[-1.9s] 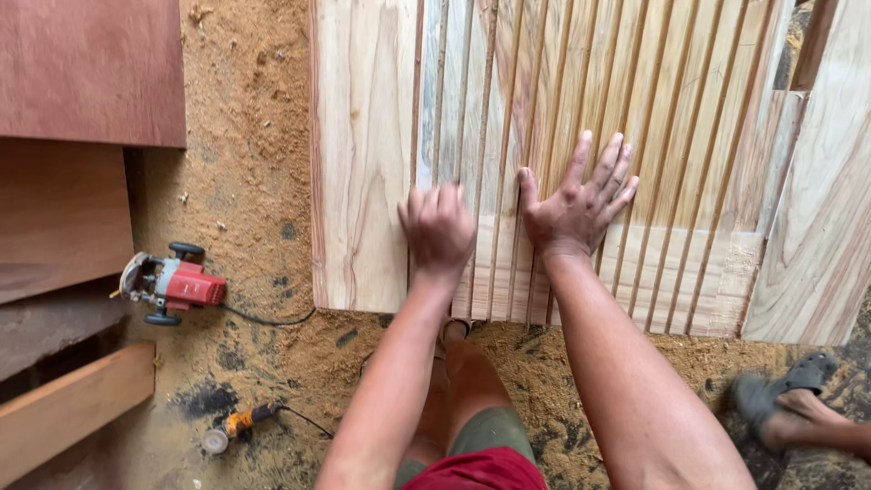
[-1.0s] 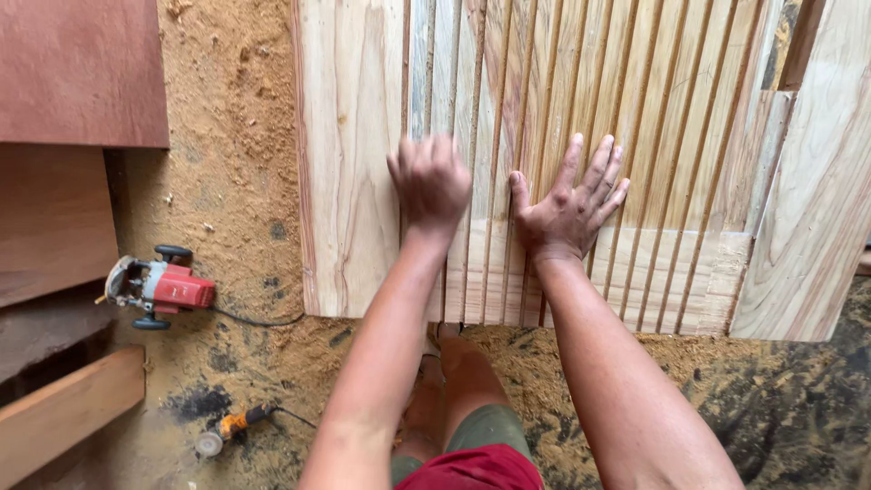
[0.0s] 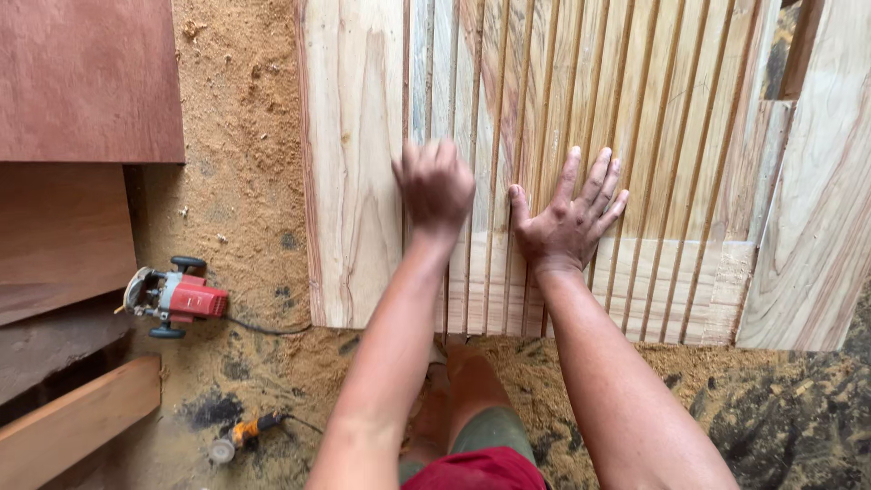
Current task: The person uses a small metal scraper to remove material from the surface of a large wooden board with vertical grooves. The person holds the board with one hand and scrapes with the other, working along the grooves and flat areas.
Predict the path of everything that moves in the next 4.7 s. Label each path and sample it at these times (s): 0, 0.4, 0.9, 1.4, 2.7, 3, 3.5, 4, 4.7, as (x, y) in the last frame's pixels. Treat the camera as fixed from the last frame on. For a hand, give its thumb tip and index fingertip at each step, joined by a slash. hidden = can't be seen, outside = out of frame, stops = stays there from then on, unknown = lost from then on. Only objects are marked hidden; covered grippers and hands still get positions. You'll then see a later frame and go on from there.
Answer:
small dark scraper: hidden (447, 194) (449, 138) hidden hidden hidden (452, 297) (458, 277) (464, 275)
left hand: (440, 157)/(449, 164) (444, 195)/(446, 211) (444, 144)/(447, 158) (442, 108)/(449, 119) (448, 83)/(460, 90) (449, 145)/(456, 158) (449, 296)/(453, 306) (460, 277)/(461, 292) (457, 277)/(452, 291)
right hand: (516, 183)/(580, 149) (516, 185)/(580, 150) (516, 185)/(581, 150) (516, 182)/(582, 148) (524, 181)/(588, 145) (519, 184)/(582, 146) (522, 187)/(584, 155) (527, 188)/(588, 160) (549, 198)/(594, 174)

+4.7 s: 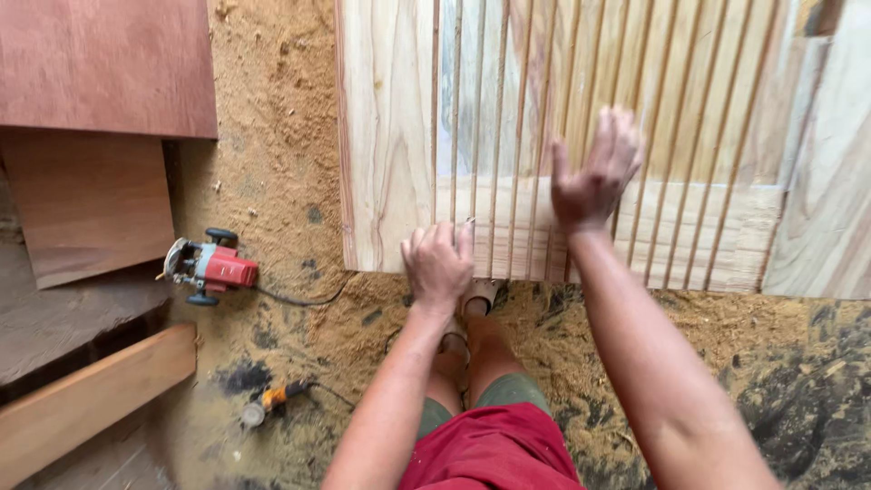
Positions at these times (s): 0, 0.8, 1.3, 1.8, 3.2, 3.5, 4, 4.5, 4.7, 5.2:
small dark scraper: (470, 222) (474, 184) (473, 188) (475, 163) (477, 169) (474, 191) (484, 132) (484, 47) (480, 117) (479, 145)
left hand: (462, 222)/(457, 240) (413, 83)/(378, 33) (411, 77)/(376, 27) (412, 72)/(378, 22) (415, 65)/(381, 13) stops
right hand: (557, 131)/(606, 102) (473, 190)/(480, 183) (475, 198)/(475, 201) (478, 171)/(476, 173) (474, 185)/(474, 186) (475, 201)/(474, 198) (482, 154)/(480, 161) (486, 64)/(485, 65) (481, 121)/(477, 126) (481, 149)/(475, 157)

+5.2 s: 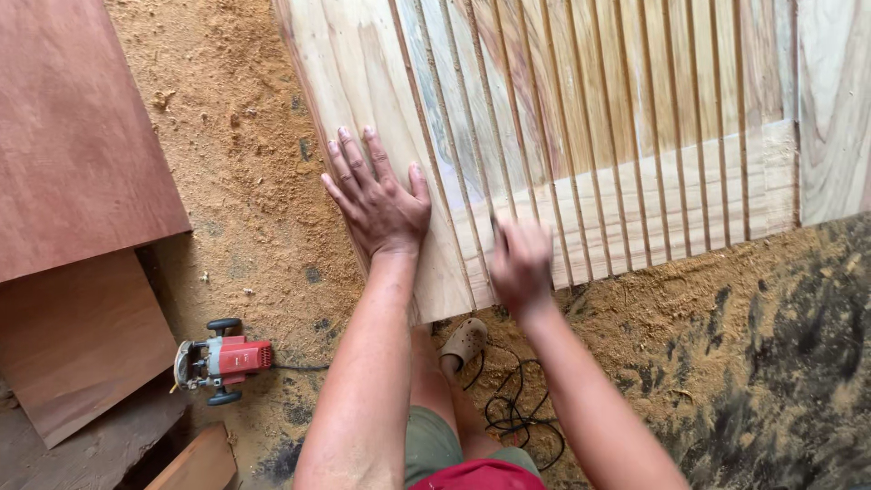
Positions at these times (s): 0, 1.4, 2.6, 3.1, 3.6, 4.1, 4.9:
small dark scraper: (495, 225) (462, 104) (501, 262) (491, 312) (485, 289) (482, 271) (453, 154)
right hand: (499, 228)/(495, 236) (466, 118)/(466, 119) (504, 268)/(504, 271) (495, 317)/(497, 316) (486, 289)/(485, 289) (483, 274)/(482, 278) (458, 171)/(455, 175)

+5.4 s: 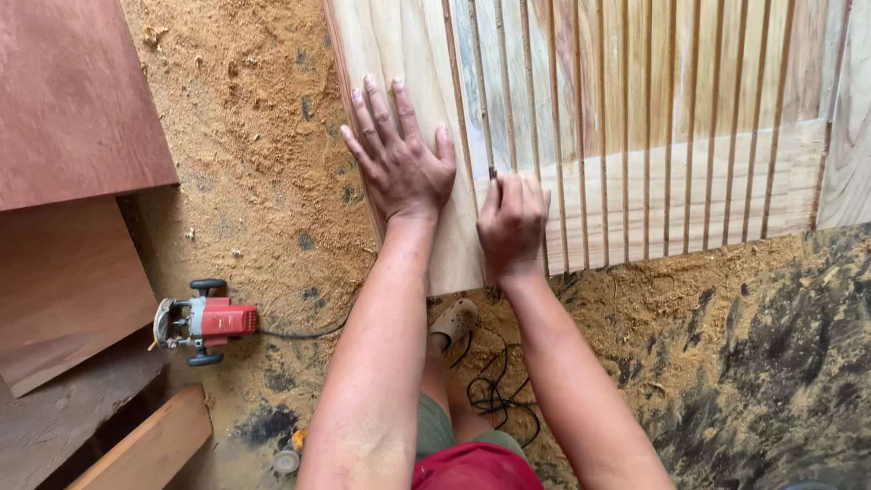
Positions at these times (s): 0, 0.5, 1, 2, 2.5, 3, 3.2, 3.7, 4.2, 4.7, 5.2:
small dark scraper: (493, 174) (488, 153) (492, 192) (480, 60) (489, 139) (491, 165) (501, 249) (536, 161) (515, 225) (520, 242) (518, 217)
right hand: (496, 192)/(494, 198) (493, 164)/(490, 174) (495, 200)/(491, 212) (484, 70)/(483, 74) (495, 149)/(494, 156) (494, 184)/(493, 193) (503, 249)/(503, 252) (542, 171)/(541, 174) (514, 240)/(520, 227) (519, 244)/(523, 233) (525, 226)/(537, 208)

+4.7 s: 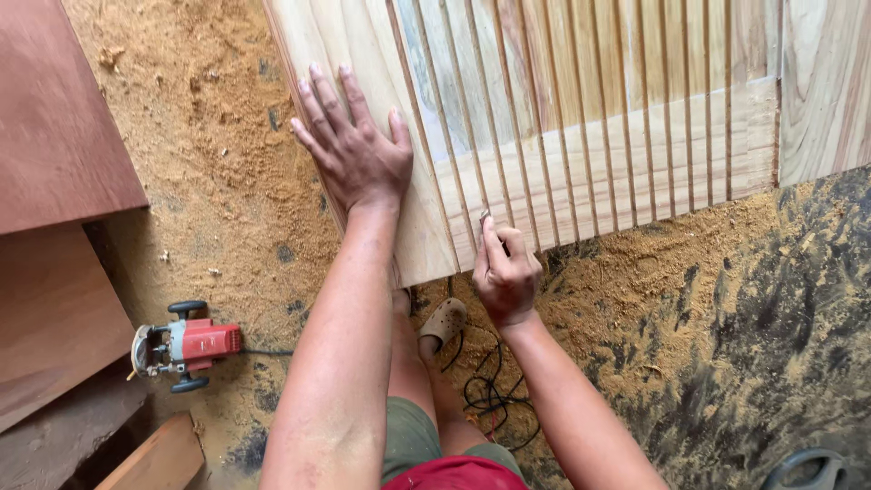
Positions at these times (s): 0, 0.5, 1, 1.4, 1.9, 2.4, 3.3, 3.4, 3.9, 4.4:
small dark scraper: (485, 216) (481, 191) (473, 182) (471, 194) (510, 262) (496, 189) (531, 280) (532, 272) (464, 233) (469, 219)
right hand: (484, 219)/(487, 207) (488, 200)/(499, 181) (468, 192)/(475, 181) (471, 207)/(478, 197) (512, 268)/(515, 259) (499, 199)/(503, 189) (536, 289)/(536, 279) (533, 280)/(534, 271) (463, 243)/(474, 227) (467, 231)/(471, 222)

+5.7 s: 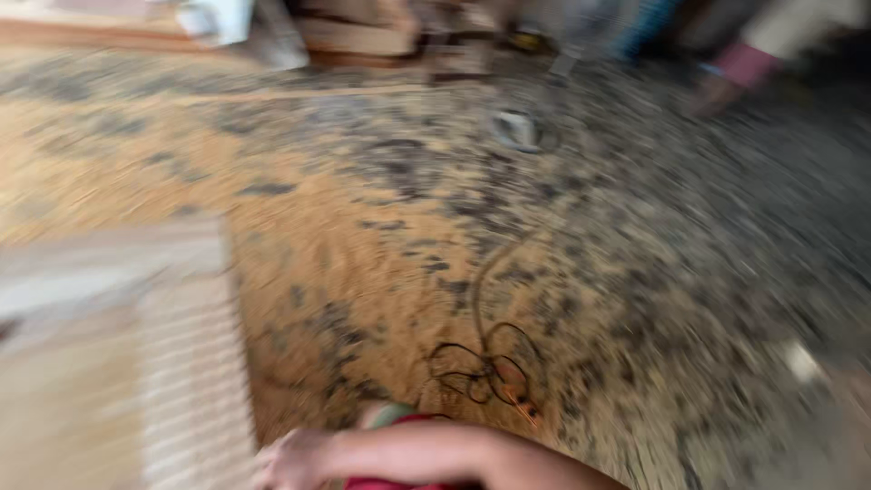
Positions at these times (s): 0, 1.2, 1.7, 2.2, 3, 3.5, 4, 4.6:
left hand: (285, 429)/(275, 439) (803, 218)/(777, 224) (834, 362)/(817, 352) (795, 400)/(791, 392) (606, 408)/(610, 407) (561, 413)/(569, 415) (520, 392)/(525, 396) (549, 397)/(552, 403)
right hand: outside/(264, 480) (834, 270)/(866, 287) unknown

